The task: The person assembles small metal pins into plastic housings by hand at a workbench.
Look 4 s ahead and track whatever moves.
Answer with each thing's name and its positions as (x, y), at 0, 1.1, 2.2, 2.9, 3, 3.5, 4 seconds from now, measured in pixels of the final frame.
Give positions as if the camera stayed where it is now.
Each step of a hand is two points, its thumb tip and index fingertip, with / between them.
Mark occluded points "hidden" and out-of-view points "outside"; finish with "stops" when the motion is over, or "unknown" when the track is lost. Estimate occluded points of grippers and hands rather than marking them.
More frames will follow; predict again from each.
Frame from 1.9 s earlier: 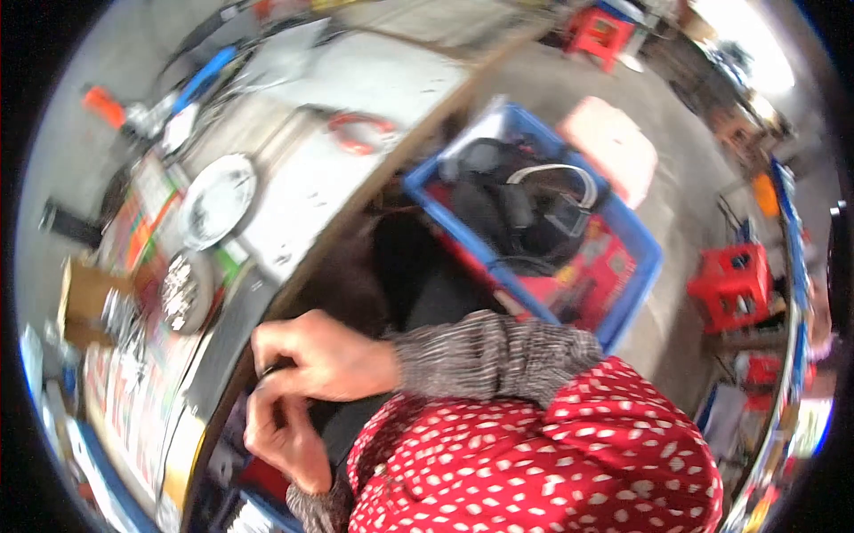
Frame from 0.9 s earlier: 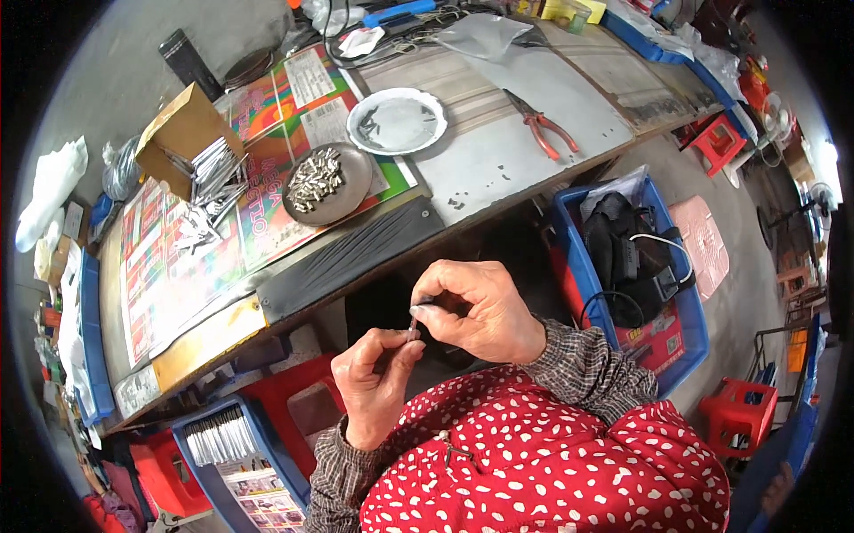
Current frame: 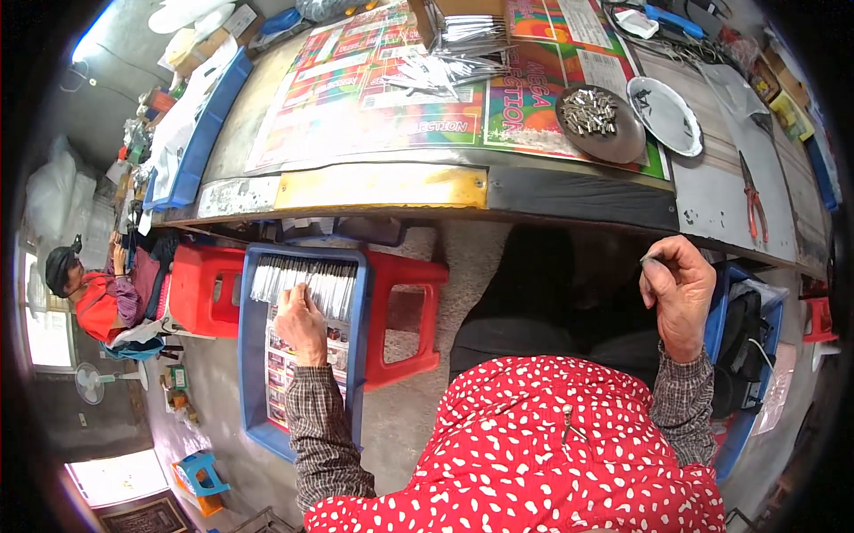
slim silver metal rod: hidden hidden hidden (513, 196) (553, 220) (670, 451) (673, 467)
left hand: (305, 288)/(304, 285) (373, 115)/(376, 106) (387, 103)/(402, 88) (506, 196)/(513, 185) (543, 233)/(552, 218) (661, 445)/(706, 421) (663, 506)/(687, 489)
right hand: (645, 260)/(647, 259) (625, 241)/(628, 243) (695, 149)/(696, 144) (687, 141)/(690, 132) (688, 139)/(693, 132) (698, 215)/(701, 194) (700, 255)/(704, 239)

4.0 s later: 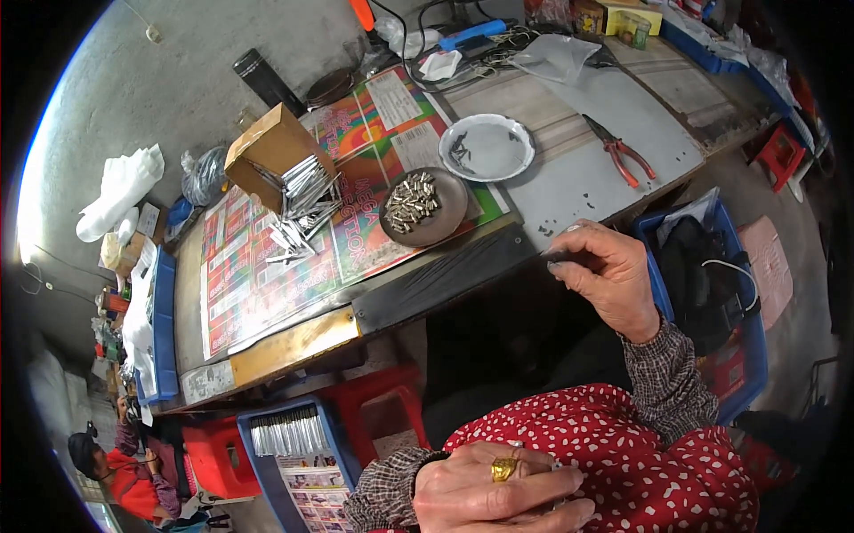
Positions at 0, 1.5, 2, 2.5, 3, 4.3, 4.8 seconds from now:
slim silver metal rod: (556, 496) (548, 501) (504, 401) (490, 366) (486, 364) (482, 345) (449, 330)
left hand: (565, 530)/(582, 512) outside/(561, 518) (495, 396)/(505, 382) (486, 372)/(487, 360) (483, 371)/(483, 358) (481, 353)/(477, 346) (447, 343)/(442, 336)
right hand: (559, 267)/(554, 251) (525, 323)/(521, 310) (526, 354)/(522, 344) (511, 347)/(504, 336) (499, 345)/(492, 337) (490, 330)/(493, 318) (455, 212)/(455, 202)

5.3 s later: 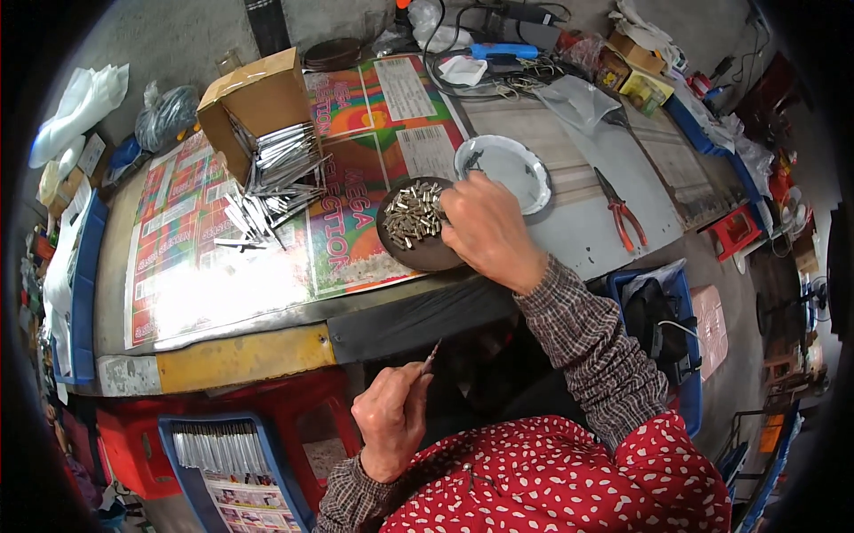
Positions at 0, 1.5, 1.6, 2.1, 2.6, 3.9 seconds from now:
slim silver metal rod: (428, 362) (479, 393) (479, 392) (482, 393) (482, 388) (468, 384)
left hand: (423, 376)/(422, 367) (467, 399)/(469, 394) (469, 400)/(471, 392) (472, 396)/(471, 389) (473, 394)/(474, 385) (464, 378)/(461, 375)
right hand: (448, 222)/(454, 211) (495, 377)/(488, 366) (496, 374)/(488, 363) (499, 387)/(499, 375) (491, 377)/(499, 369) (479, 372)/(490, 363)

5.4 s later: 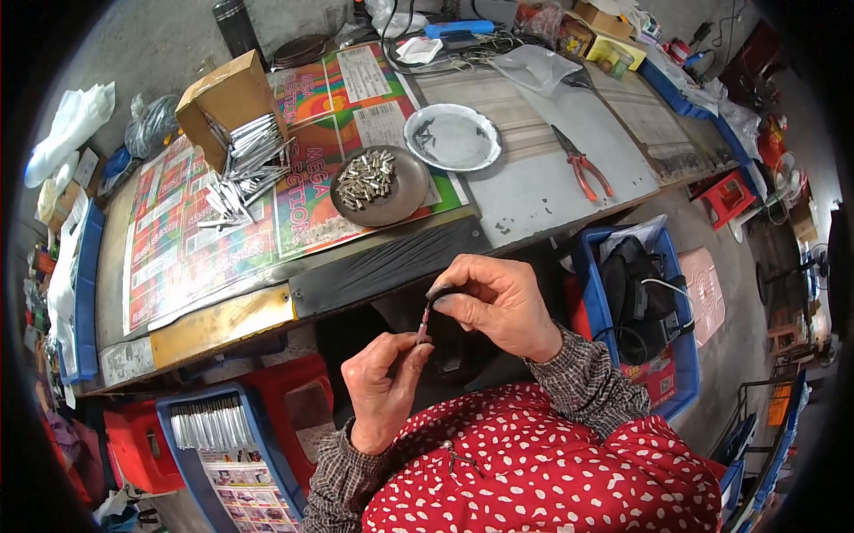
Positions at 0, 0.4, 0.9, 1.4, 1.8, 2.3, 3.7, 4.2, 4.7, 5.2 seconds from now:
slim silver metal rod: (422, 332) (425, 336) (415, 344) (434, 358) (303, 369) (186, 430) hidden hidden hidden hidden
slim silver metal rod: hidden hidden hidden hidden hidden hidden hidden (258, 287) (410, 399) (433, 440)
small silver metal ferrule: (426, 317) (429, 324) (419, 329) (439, 350) (305, 358) hidden hidden hidden hidden hidden
left hand: (424, 346)/(419, 340) (428, 351)/(421, 345) (418, 358)/(414, 350) (439, 363)/(430, 356) (313, 387)/(302, 383) (199, 428)/(196, 430) (213, 230)/(218, 223) (268, 279)/(263, 272) (388, 381)/(398, 356) (465, 494)/(483, 473)
right hand: (440, 304)/(435, 296) (433, 312)/(433, 305) (444, 300)/(440, 295) (431, 339)/(443, 338) (414, 338)/(418, 327) (413, 330)/(420, 326) (423, 297)/(428, 291) (502, 161)/(505, 155) (488, 153)/(496, 150) (490, 197)/(497, 187)

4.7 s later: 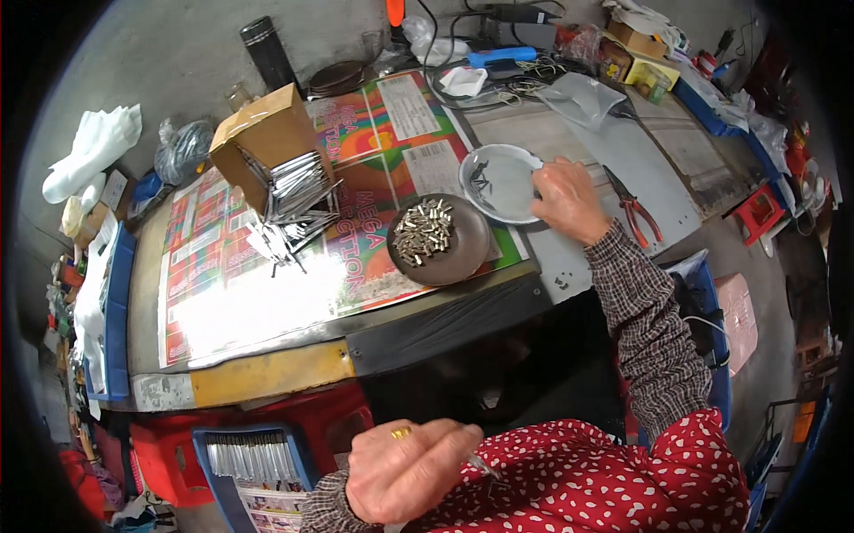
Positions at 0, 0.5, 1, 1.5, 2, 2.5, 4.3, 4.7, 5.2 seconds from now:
slim silver metal rod: (476, 462) (503, 503) outside outside outside outside (500, 412) (494, 403) (451, 378)
left hand: (453, 443)/(468, 426) outside/(546, 530) outside outside outside outside (482, 410)/(491, 403) (481, 404)/(484, 395) (447, 390)/(446, 382)
right hand: (540, 196)/(547, 193) (548, 252)/(555, 240) (548, 334)/(549, 314) (543, 370)/(536, 356) (536, 387)/(530, 374) (539, 398)/(535, 388) (521, 409)/(521, 400) (513, 396)/(515, 385) (480, 295)/(481, 282)

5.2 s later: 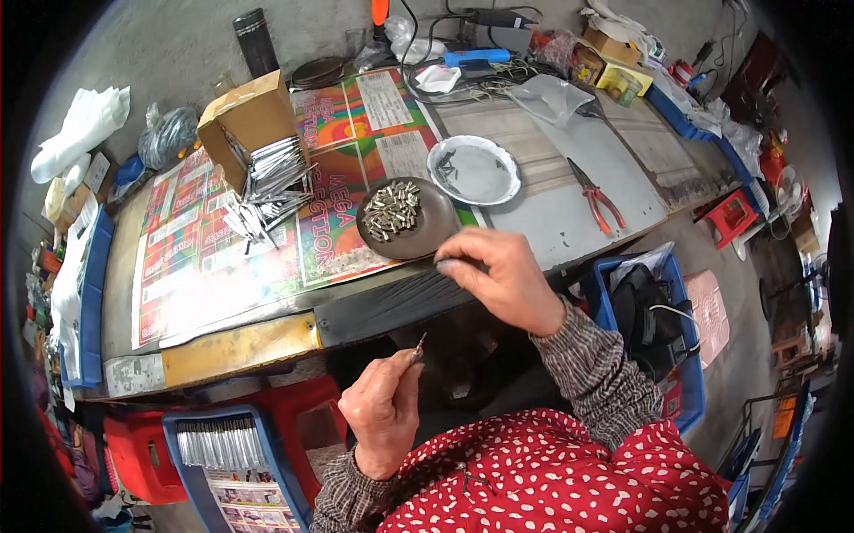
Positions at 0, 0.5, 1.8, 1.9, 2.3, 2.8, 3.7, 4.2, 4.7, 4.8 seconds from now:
slim silver metal rod: (418, 352) (397, 353) (452, 365) (457, 368) (459, 375) (459, 377) (449, 378) stops
small silver metal ferrule: hidden hidden (460, 344) (465, 346) (464, 362) (467, 368) hidden hidden hidden (454, 374)
left hand: (414, 364)/(412, 354) (396, 364)/(392, 354) (447, 383)/(445, 370) (450, 385)/(449, 373) (451, 385)/(453, 374) (457, 393)/(457, 381) (453, 382)/(448, 376) (449, 376)/(442, 376) (451, 378)/(442, 375) (459, 389)/(449, 384)
right hand: (445, 268)/(447, 256) (416, 220)/(429, 217) (474, 343)/(465, 331) (477, 341)/(468, 326) (472, 359)/(466, 345) (468, 376)/(464, 361) (459, 365)/(464, 360) (453, 366)/(465, 358) (453, 364)/(467, 356) (452, 378)/(469, 368)

